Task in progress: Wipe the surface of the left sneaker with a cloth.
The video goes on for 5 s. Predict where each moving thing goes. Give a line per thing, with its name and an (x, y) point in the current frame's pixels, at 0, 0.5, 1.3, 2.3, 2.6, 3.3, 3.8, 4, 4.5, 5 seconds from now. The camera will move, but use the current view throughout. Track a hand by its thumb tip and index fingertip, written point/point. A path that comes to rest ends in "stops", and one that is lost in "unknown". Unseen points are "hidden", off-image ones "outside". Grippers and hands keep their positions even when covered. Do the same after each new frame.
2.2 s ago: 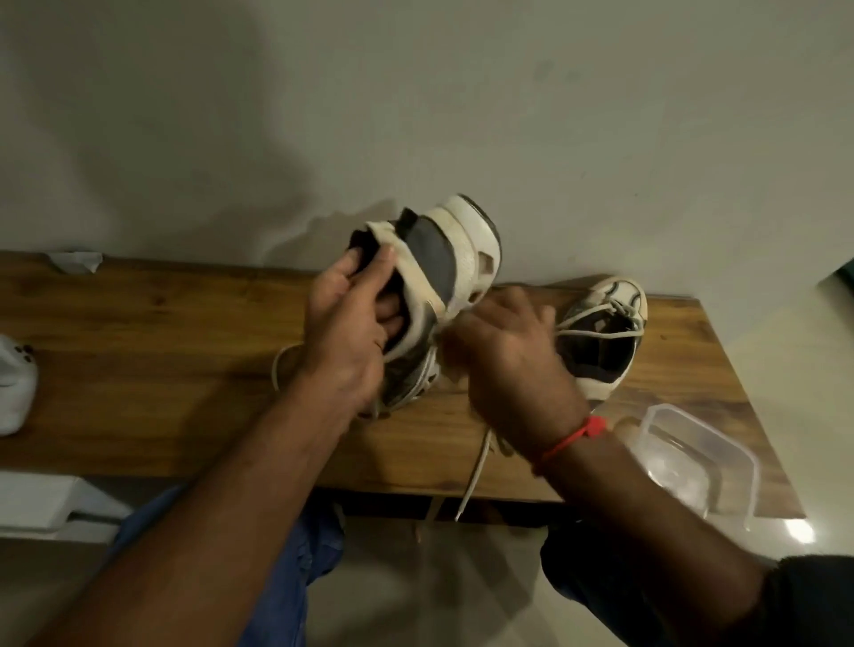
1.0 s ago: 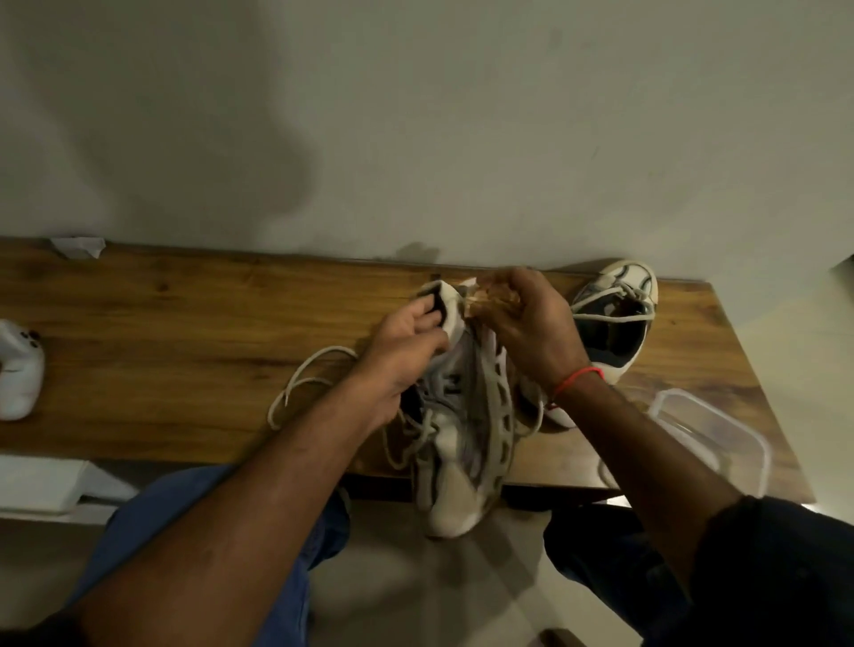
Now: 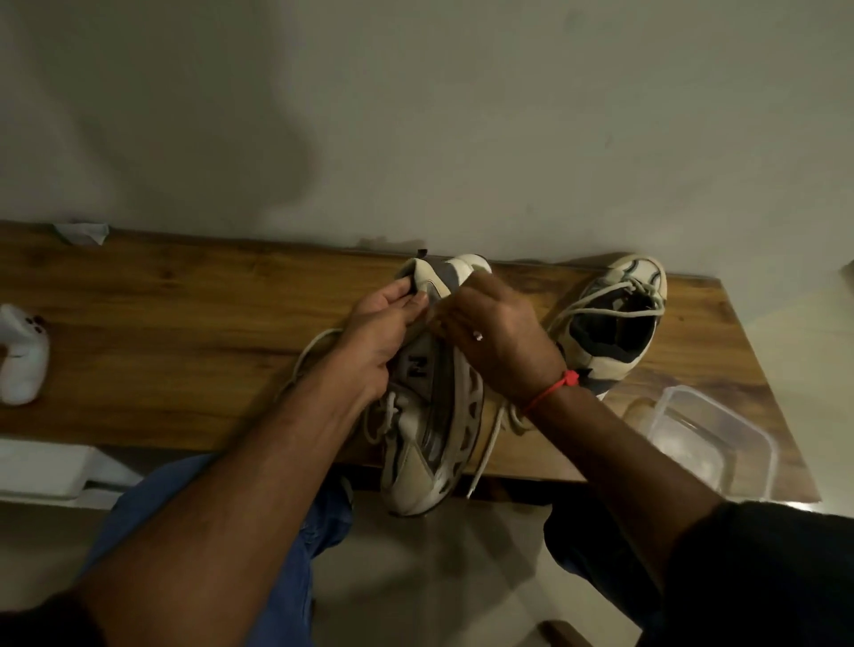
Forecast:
white and grey sneaker: (431, 387) (406, 409) (410, 401) (427, 394) (424, 401) (437, 345) (451, 354) (434, 325) (447, 370) (428, 363)
crumpled tan cloth: hidden hidden (413, 413) (470, 337) (489, 340) (434, 353) (463, 310) (466, 309) (474, 305) (437, 390)
left hand: (427, 294)/(428, 278) (424, 322)/(419, 301) (438, 317)/(437, 292) (449, 320)/(431, 297) (476, 352)/(432, 348) (410, 259)/(423, 292) (428, 253)/(435, 302) (416, 243)/(428, 293) (449, 264)/(426, 321) (428, 263)/(400, 319)
right hand: (443, 314)/(445, 310) (421, 398)/(417, 392) (419, 403)/(413, 392) (473, 335)/(463, 317) (504, 335)/(490, 311) (451, 350)/(438, 337) (478, 300)/(474, 291) (426, 357)/(412, 347) (485, 298)/(477, 280) (447, 401)/(432, 388)

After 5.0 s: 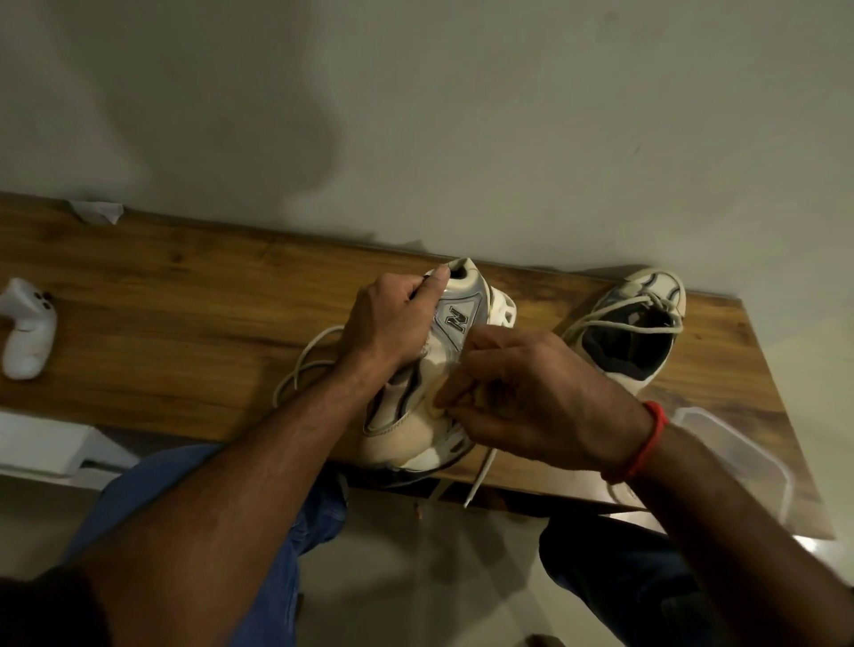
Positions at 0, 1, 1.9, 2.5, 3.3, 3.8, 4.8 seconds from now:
white and grey sneaker: (435, 367) (446, 360) (423, 344) (450, 363) (440, 334) (472, 330) (438, 289)
crumpled tan cloth: (443, 398) (373, 551) (457, 393) (497, 318) (511, 317) (588, 262) (529, 297)
left hand: (442, 265)/(409, 320) (447, 268)/(420, 323) (410, 248)/(400, 307) (438, 254)/(425, 314) (389, 242)/(399, 292) (433, 252)/(434, 292) (487, 296)/(441, 340)
right hand: (452, 410)/(437, 395) (391, 514)/(371, 513) (434, 371)/(417, 358) (507, 312)/(496, 300) (524, 306)/(511, 291) (619, 255)/(636, 225) (550, 302)/(543, 293)

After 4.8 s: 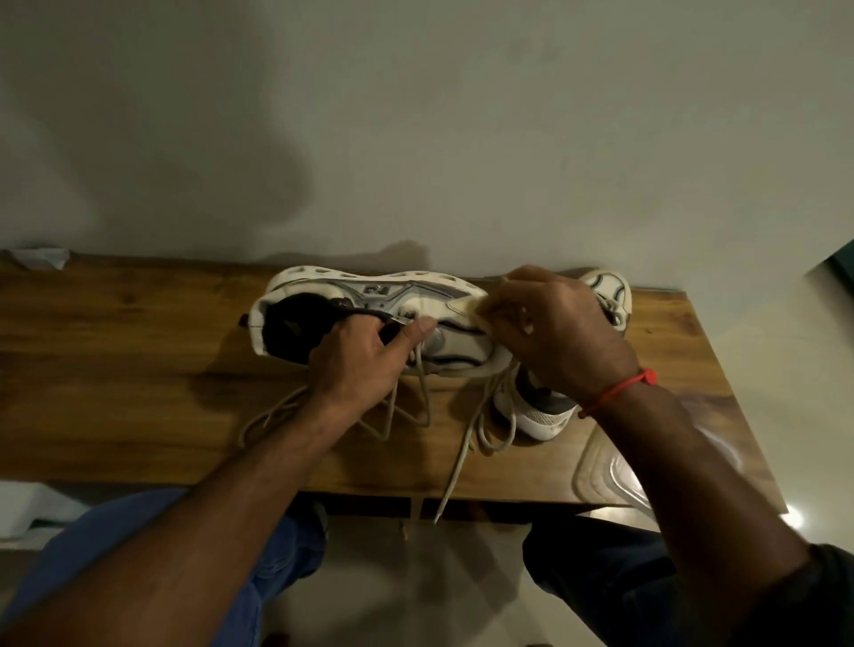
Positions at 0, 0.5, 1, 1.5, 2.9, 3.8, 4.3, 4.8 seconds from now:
white and grey sneaker: (380, 310) (378, 306) (370, 306) (397, 294) (350, 317) (384, 318) (404, 319) (422, 331)
crumpled tan cloth: (468, 310) (484, 304) (472, 299) (458, 294) (490, 277) (526, 277) (513, 278) (499, 280)
left hand: (428, 312)/(388, 360) (434, 319)/(392, 365) (431, 307)/(395, 356) (390, 272)/(393, 314) (425, 329)/(418, 336) unknown
right hand: (489, 313)/(482, 305) (504, 297)/(493, 290) (469, 304)/(460, 298) (469, 297)/(462, 283) (493, 277)/(491, 259) (535, 267)/(528, 256) (511, 272)/(499, 262) (513, 263)/(506, 254)

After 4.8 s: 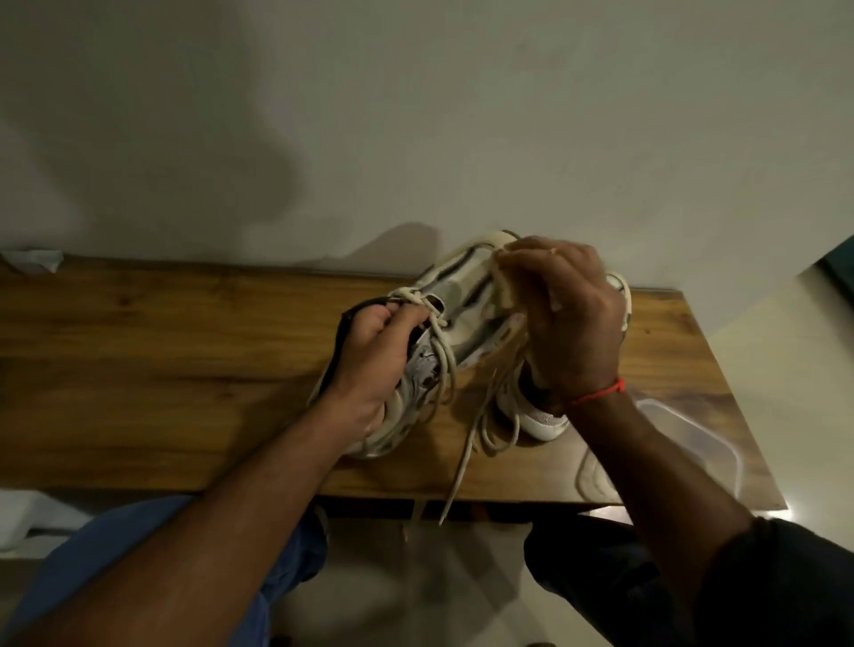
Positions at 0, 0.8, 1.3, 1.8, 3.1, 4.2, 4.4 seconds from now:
white and grey sneaker: (427, 334) (407, 318) (437, 383) (397, 327) (398, 420) (405, 346) (408, 343)
crumpled tan cloth: (504, 283) (391, 362) (484, 293) (379, 361) hidden (397, 370) (390, 373)
left hand: (427, 303)/(430, 334) (381, 285)/(415, 295) (431, 326)/(445, 346) (368, 293)/(404, 304) (462, 390)/(446, 369) (367, 282)/(402, 296) (362, 272)/(408, 297)
right hand: (518, 266)/(511, 256) (399, 363)/(396, 359) (505, 274)/(502, 262) (388, 375)/(384, 368) (460, 343)/(448, 336) (410, 364)/(400, 354) (405, 363)/(396, 352)

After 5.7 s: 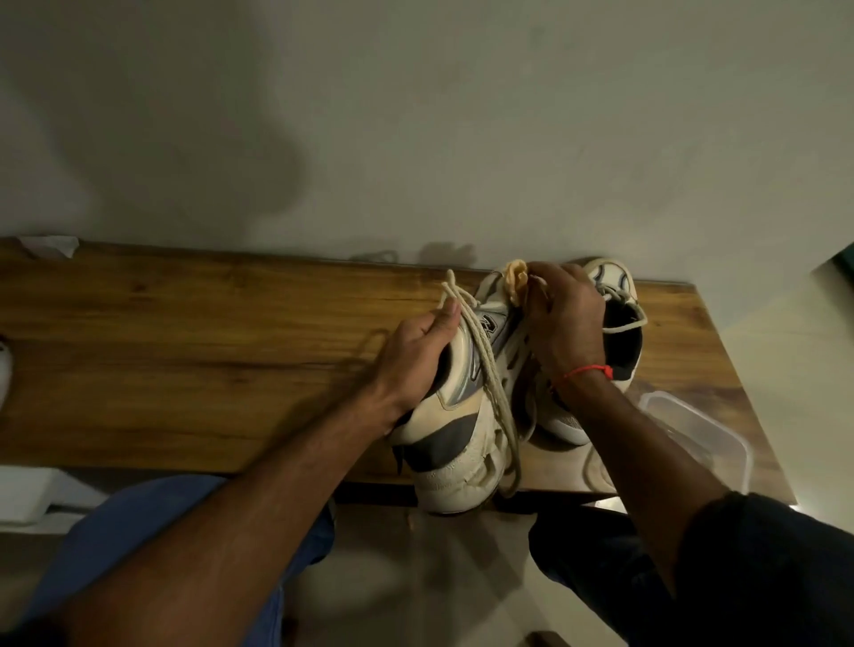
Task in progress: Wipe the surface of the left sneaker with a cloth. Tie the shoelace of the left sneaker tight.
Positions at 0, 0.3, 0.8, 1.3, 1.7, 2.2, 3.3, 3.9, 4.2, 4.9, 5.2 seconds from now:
white and grey sneaker: (463, 394) (429, 364) (411, 362) (407, 381) (403, 383) (401, 396) (401, 396) (407, 392) (415, 406) stops
crumpled tan cloth: (515, 280) (445, 309) (490, 340) (485, 339) (480, 338) (474, 338) (697, 455) stops
cream shoelace: (480, 347) (480, 347) (480, 347) (480, 347) (480, 347) (480, 347) (480, 347) (480, 347) (425, 332) (362, 308) (433, 338)
left hand: (463, 284)/(463, 334) (402, 274)/(433, 299) (417, 283)/(413, 334) (386, 298)/(370, 310) (383, 366)/(374, 347) (454, 322)/(449, 301) (493, 308)/(503, 306) (385, 378)/(379, 349) (408, 320)/(383, 318) (285, 218)/(280, 222) (395, 308)/(364, 307)
right hand: (538, 281)/(526, 268) (458, 321)/(448, 319) (497, 332)/(479, 334) (480, 319)/(484, 338) (431, 365)/(438, 343) (487, 335)/(477, 320) (706, 357)/(701, 350) (418, 368)/(443, 321) (441, 338)/(443, 339) (490, 308)/(491, 272) (461, 357)/(464, 365)

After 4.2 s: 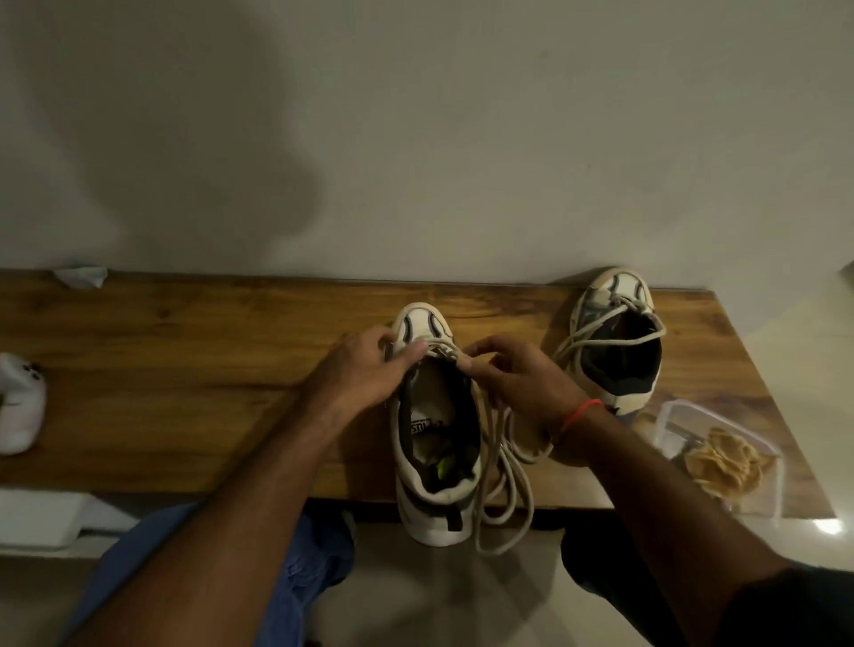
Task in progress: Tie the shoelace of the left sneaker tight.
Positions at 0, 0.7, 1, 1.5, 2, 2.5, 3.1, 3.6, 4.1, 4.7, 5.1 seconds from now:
cream shoelace: (443, 351) (381, 329) (452, 355) (441, 348) (408, 319) (381, 235) hidden hidden (489, 37) (423, 333) (431, 354)
left hand: (426, 339)/(400, 336) (305, 244)/(299, 248) (413, 327)/(381, 326) (403, 320)/(404, 306) (383, 268)/(368, 242) outside unknown
right hand: (459, 356)/(461, 356) (506, 325)/(507, 289) (479, 373)/(483, 381) (486, 317)/(481, 332) (439, 298)/(433, 315) outside unknown

